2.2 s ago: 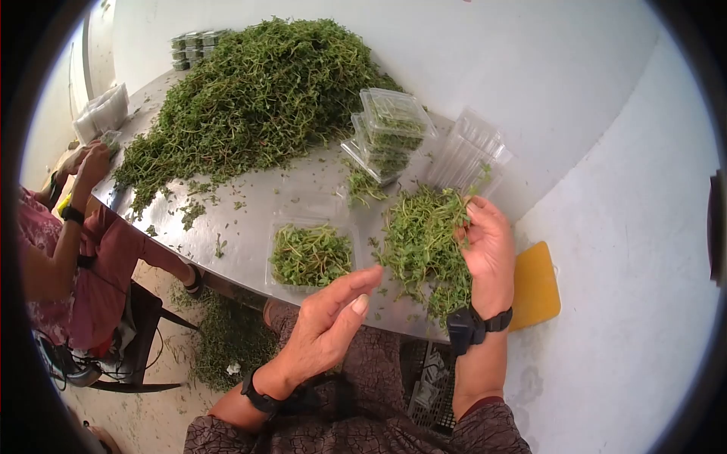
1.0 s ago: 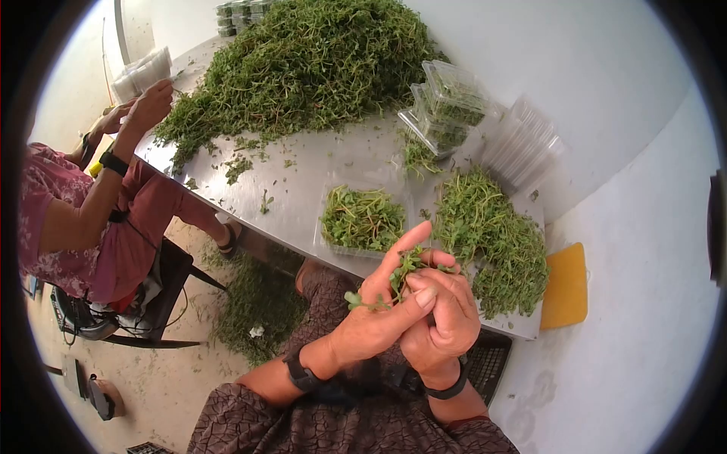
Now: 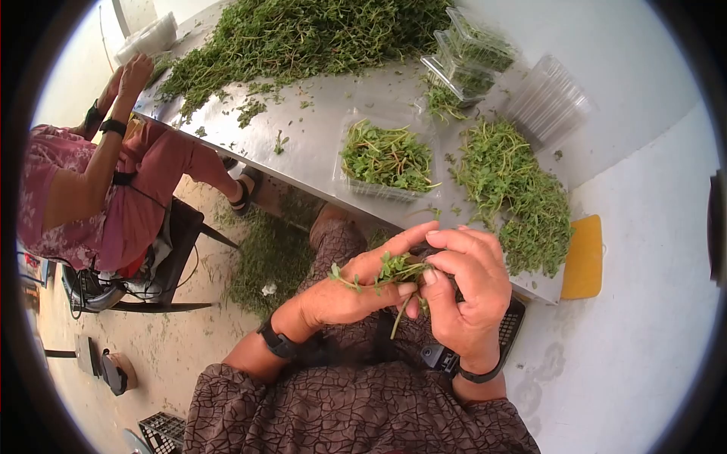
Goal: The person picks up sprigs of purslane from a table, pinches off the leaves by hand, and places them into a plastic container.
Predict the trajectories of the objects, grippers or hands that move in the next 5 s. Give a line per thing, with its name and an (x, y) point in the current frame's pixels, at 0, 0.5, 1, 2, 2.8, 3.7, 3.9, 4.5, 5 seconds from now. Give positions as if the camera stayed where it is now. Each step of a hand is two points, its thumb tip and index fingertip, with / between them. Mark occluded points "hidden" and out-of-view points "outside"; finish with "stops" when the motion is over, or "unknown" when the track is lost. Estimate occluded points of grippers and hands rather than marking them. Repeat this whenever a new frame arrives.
small bunch of purslane sprigs: (396, 272) (352, 271) (333, 220) (371, 259) (344, 239) (375, 275) (381, 282) (381, 259) (382, 252)
left hand: (412, 289)/(429, 222) (370, 280)/(399, 263) (337, 227)/(378, 193) (396, 262)/(406, 261) (361, 233)/(374, 242) (404, 294)/(417, 284) (409, 295)/(419, 292) (393, 264)/(408, 271) (392, 249)/(393, 272)
right hand: (430, 270)/(432, 259) (484, 258)/(486, 249) (405, 304)/(421, 275) (418, 282)/(422, 284) (446, 141)/(445, 140) (394, 282)/(394, 245) (403, 277)/(395, 259) (428, 263)/(425, 251) (427, 268)/(420, 254)

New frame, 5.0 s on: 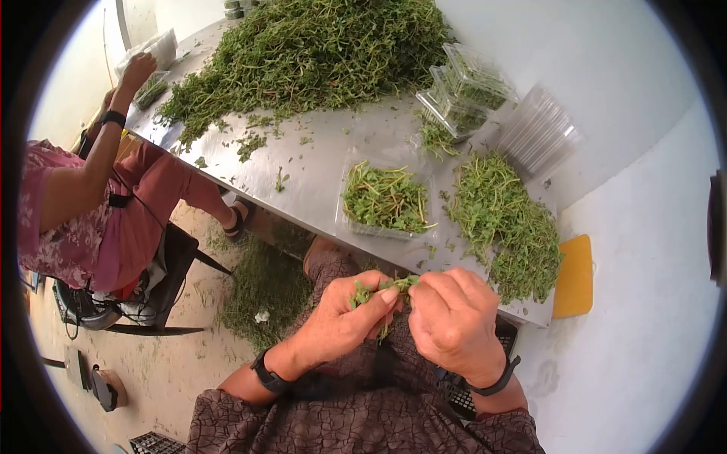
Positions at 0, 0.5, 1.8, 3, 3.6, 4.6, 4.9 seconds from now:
small bunch of purslane sprigs: (384, 292) (374, 268) (371, 264) (383, 295) (360, 310) (350, 290) (347, 285)
left hand: (393, 289)/(394, 310) (375, 266)/(385, 281) (370, 258)/(386, 268) (373, 256)/(410, 274) (374, 267)/(392, 281) unknown
right hand: (425, 305)/(419, 293) (453, 206)/(449, 201) (424, 240)/(424, 221) (414, 287)/(411, 273) (460, 238)/(457, 224) (418, 220)/(422, 198) (441, 235)/(444, 206)

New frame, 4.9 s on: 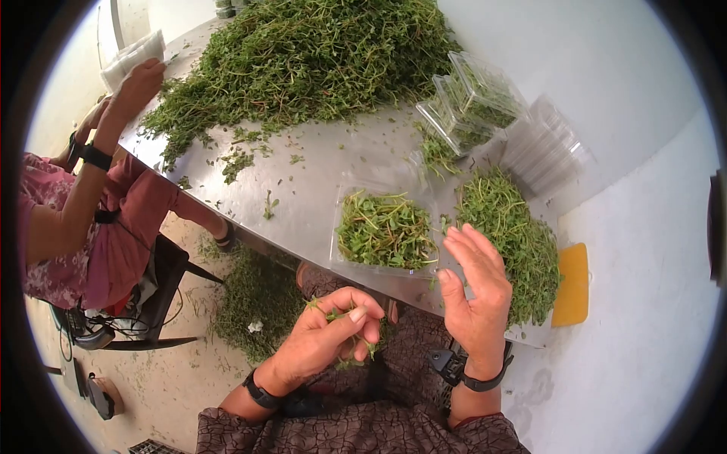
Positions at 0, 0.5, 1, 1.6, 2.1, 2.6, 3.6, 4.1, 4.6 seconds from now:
small bunch of purslane sprigs: (343, 326) (343, 325) (347, 324) (355, 326) (379, 328) (389, 340) (392, 357) (389, 356) (420, 333)
left hand: (361, 309)/(377, 313) (362, 309)/(377, 313) (364, 310)/(379, 315) (372, 317)/(387, 315) (353, 299)/(397, 299) (381, 323)/(416, 318) (386, 360)/(396, 345) (379, 359)/(385, 348) (411, 321)/(411, 319)
right hand: (442, 272)/(447, 241) (422, 283)/(426, 255) (432, 290)/(436, 266) (426, 290)/(436, 265) (400, 367)/(424, 329) (409, 352)/(409, 340) (405, 360)/(403, 352) (405, 359)/(400, 341) (430, 324)/(434, 309)

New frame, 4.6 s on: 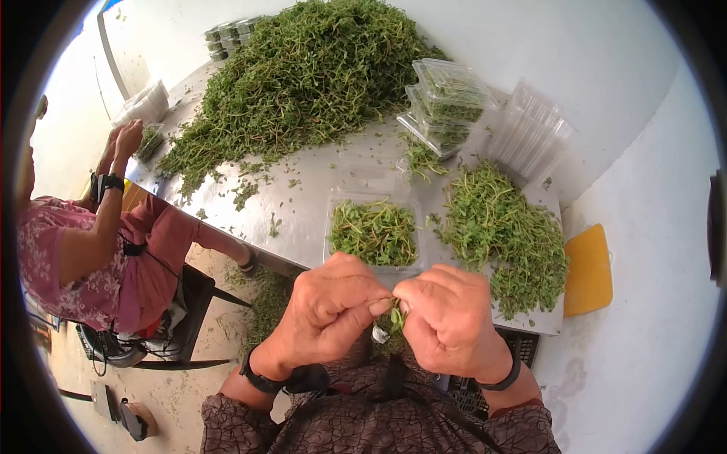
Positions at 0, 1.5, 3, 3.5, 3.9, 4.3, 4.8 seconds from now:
left hand: (384, 305)/(384, 303) (331, 223)/(340, 190) (341, 241)/(347, 217) (327, 249)/(330, 223) (325, 256)/(332, 230) (354, 277)/(351, 242) (369, 273)/(357, 236)
right hand: (405, 309)/(399, 291) (435, 206)/(436, 189) (405, 231)/(409, 204) (435, 237)/(437, 209) (421, 250)/(427, 219) (405, 260)/(410, 224) (405, 257)/(412, 230)

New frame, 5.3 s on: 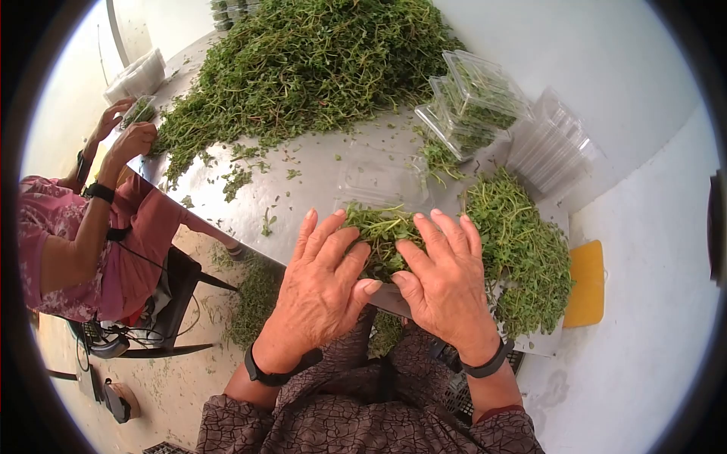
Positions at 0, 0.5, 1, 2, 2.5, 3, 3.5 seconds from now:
left hand: (379, 279)/(364, 249) (371, 283)/(362, 241) (375, 275)/(374, 238) (367, 276)/(368, 236) (361, 275)/(360, 233) (322, 262)/(322, 219) (283, 287)/(291, 262)
right hand: (396, 274)/(406, 244) (404, 283)/(410, 249) (400, 266)/(408, 236) (396, 252)/(405, 210) (423, 270)/(432, 224) (439, 268)/(447, 227) (512, 282)/(521, 257)

